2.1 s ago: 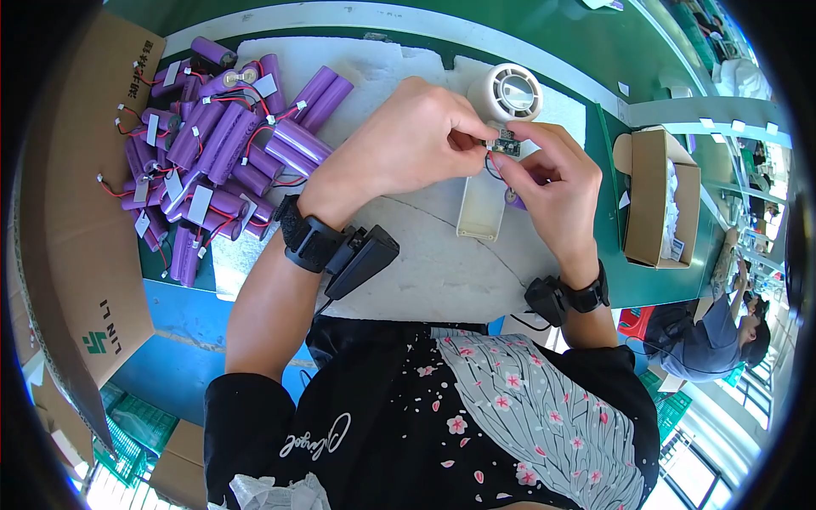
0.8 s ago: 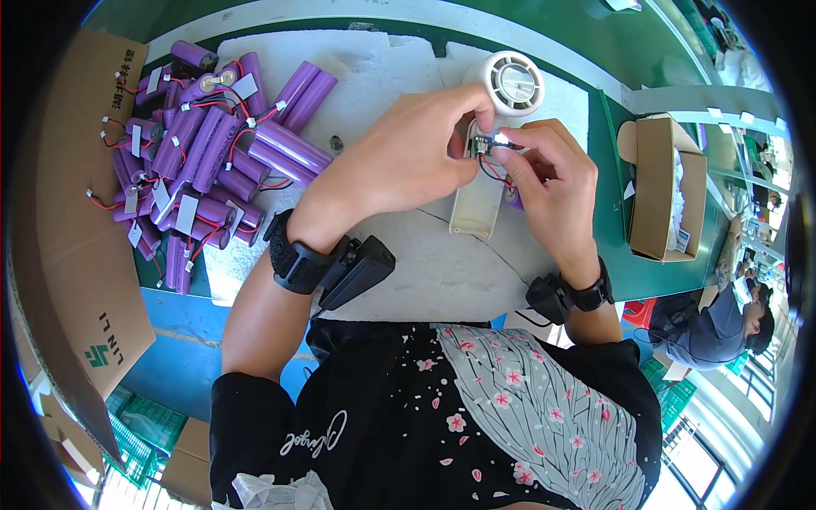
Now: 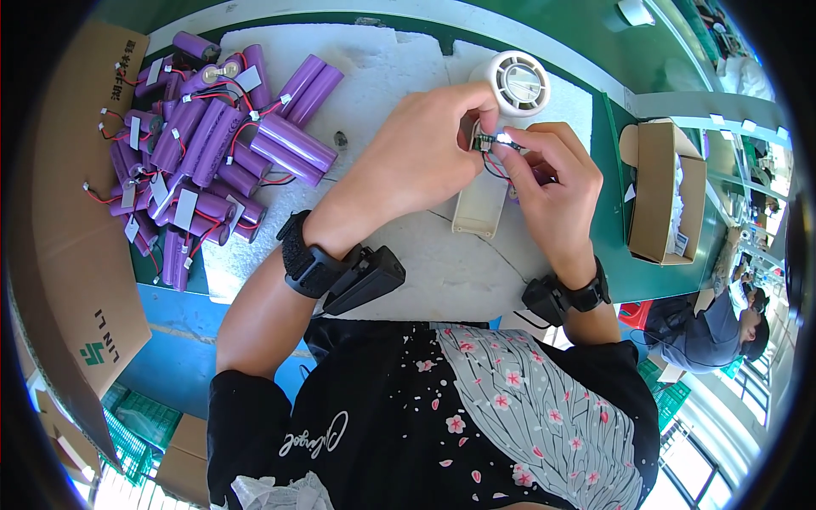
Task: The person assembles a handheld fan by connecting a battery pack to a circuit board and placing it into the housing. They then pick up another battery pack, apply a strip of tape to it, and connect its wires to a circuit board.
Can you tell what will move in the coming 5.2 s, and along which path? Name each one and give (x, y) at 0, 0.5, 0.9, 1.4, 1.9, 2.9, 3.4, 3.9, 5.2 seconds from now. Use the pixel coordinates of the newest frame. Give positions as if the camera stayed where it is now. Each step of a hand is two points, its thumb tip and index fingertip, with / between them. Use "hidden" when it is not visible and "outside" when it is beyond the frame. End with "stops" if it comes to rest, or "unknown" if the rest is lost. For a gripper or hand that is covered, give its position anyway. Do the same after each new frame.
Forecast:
white handheld fan housing: (495, 143) (500, 138) (498, 132) (484, 112) (486, 112) (486, 112) (486, 113) (489, 115) (491, 118)
small green circuit board: (492, 140) (493, 137) (496, 138) (486, 116) (487, 118) (487, 121) (497, 122) (496, 124) (488, 133)
purple battery pack with wires: (514, 193) (514, 193) (538, 196) (544, 184) (565, 145) (518, 188) (481, 175) stops
left hand: (471, 153)/(479, 130) (482, 151)/(512, 134) (476, 146)/(508, 130) (475, 131)/(501, 110) (474, 134)/(498, 112) (485, 126)/(501, 111) (480, 124)/(506, 108) (479, 124)/(513, 110) (493, 172)/(510, 120)
right hand: (502, 149)/(510, 133) (512, 143)/(525, 133) (514, 193)/(520, 151) (550, 221)/(519, 148) (629, 140)/(530, 105) (532, 245)/(519, 128) (495, 212)/(496, 139) (492, 215)/(495, 158) (496, 147)/(504, 132)

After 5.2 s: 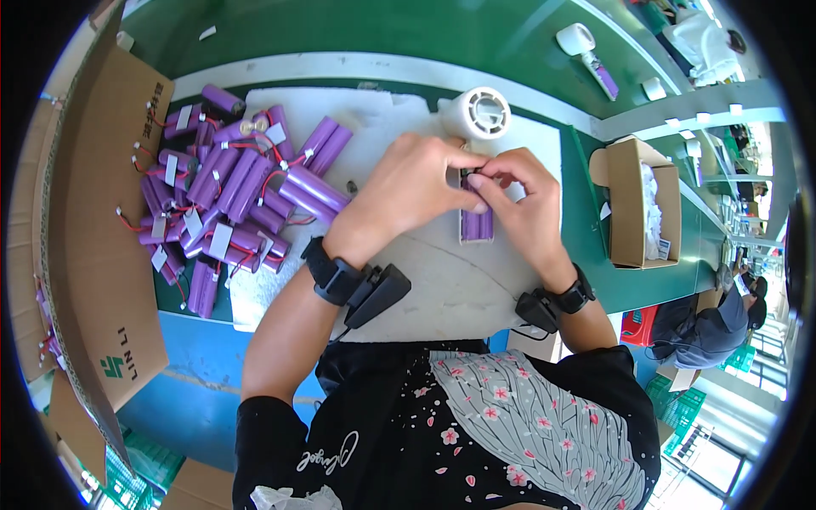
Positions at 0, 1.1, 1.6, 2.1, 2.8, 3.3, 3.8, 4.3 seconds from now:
white handheld fan housing: (478, 163) (565, 38) stops
purple battery pack with wires: (477, 214) (566, 53) stops
purple battery pack with wires: (314, 195) (314, 195) (336, 188) (470, 148) (474, 171) (468, 166) (452, 156) (449, 150)
left hand: (478, 207)/(489, 161) (494, 215)/(506, 194) (503, 206)/(509, 195) (477, 117)/(478, 110) (478, 139)/(469, 128) (486, 154)/(477, 137) (469, 142)/(462, 133) (454, 132)/(455, 122)
right hand: (480, 186)/(486, 173) (403, 130)/(390, 69) (346, 191)/(331, 133) (476, 148)/(485, 122) (461, 181)/(464, 177) (459, 181)/(459, 177) (454, 180)/(447, 173) (446, 173)/(447, 176)

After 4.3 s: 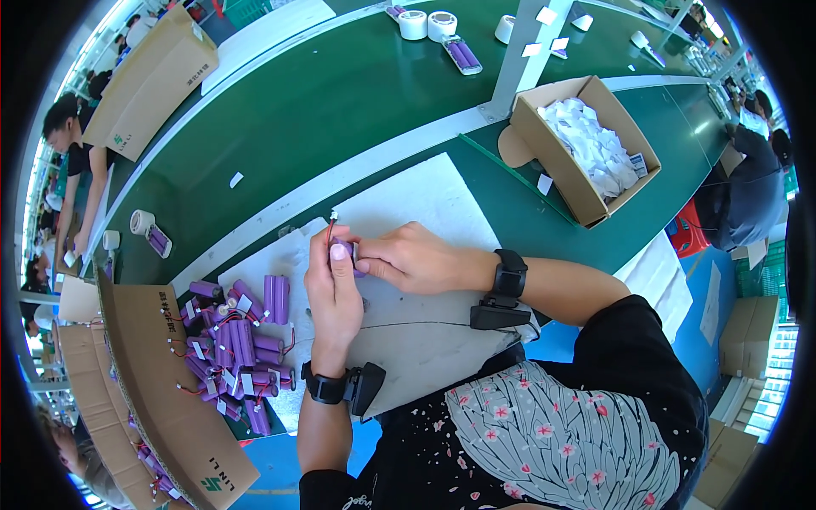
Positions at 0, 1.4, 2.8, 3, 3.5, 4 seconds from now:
purple battery pack with wires: (348, 254) (332, 262) (356, 263) (366, 271) (352, 270) (322, 260)
long thin green strip: (519, 176) hidden (448, 195) (437, 214) (405, 224) (388, 164)
left hand: (337, 243)/(344, 227) (297, 242)/(321, 227) (368, 240)/(364, 225) (382, 245)/(378, 232) (360, 241)/(360, 234) (297, 232)/(310, 228)
right hand: (362, 268)/(370, 265) (465, 140)/(468, 144) (416, 209)/(406, 198) (412, 228)/(402, 220) (409, 231)/(400, 224) (428, 184)/(413, 171)

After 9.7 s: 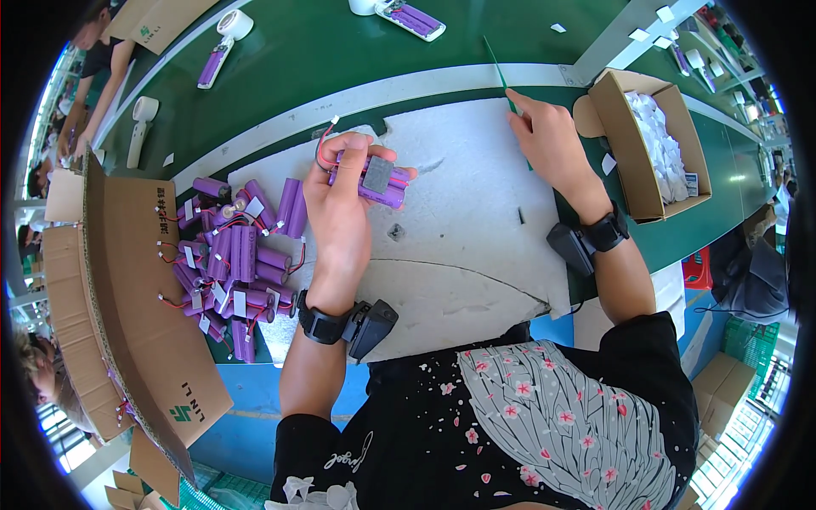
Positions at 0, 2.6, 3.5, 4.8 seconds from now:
purple battery pack with wires: hidden (372, 179) (380, 168) (385, 153)
long thin green strip: (507, 92) (506, 92) (531, 82) (501, 92)
right hand: (513, 114)/(509, 90) (515, 115)/(509, 90) (559, 109)/(551, 85) (503, 114)/(490, 104)

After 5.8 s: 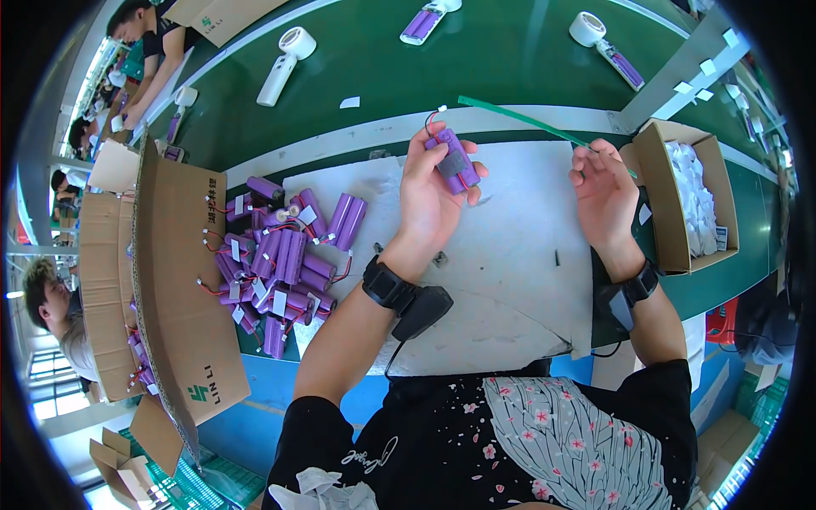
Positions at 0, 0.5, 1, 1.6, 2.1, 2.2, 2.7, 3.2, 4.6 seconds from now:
purple battery pack with wires: (451, 161) (448, 164) (454, 164) (455, 166) (457, 165) stops
long thin green strip: (551, 129) (546, 146) (551, 141) (547, 142) (551, 140) (550, 141) (546, 144) (547, 148) (544, 156)
left hand: (440, 146)/(441, 128) (449, 144)/(442, 126) (454, 145)/(452, 124) (459, 145)/(453, 120) (460, 147)/(458, 124) (461, 146)/(458, 123) (464, 149)/(466, 127) (467, 148)/(465, 120) (450, 145)/(449, 130)

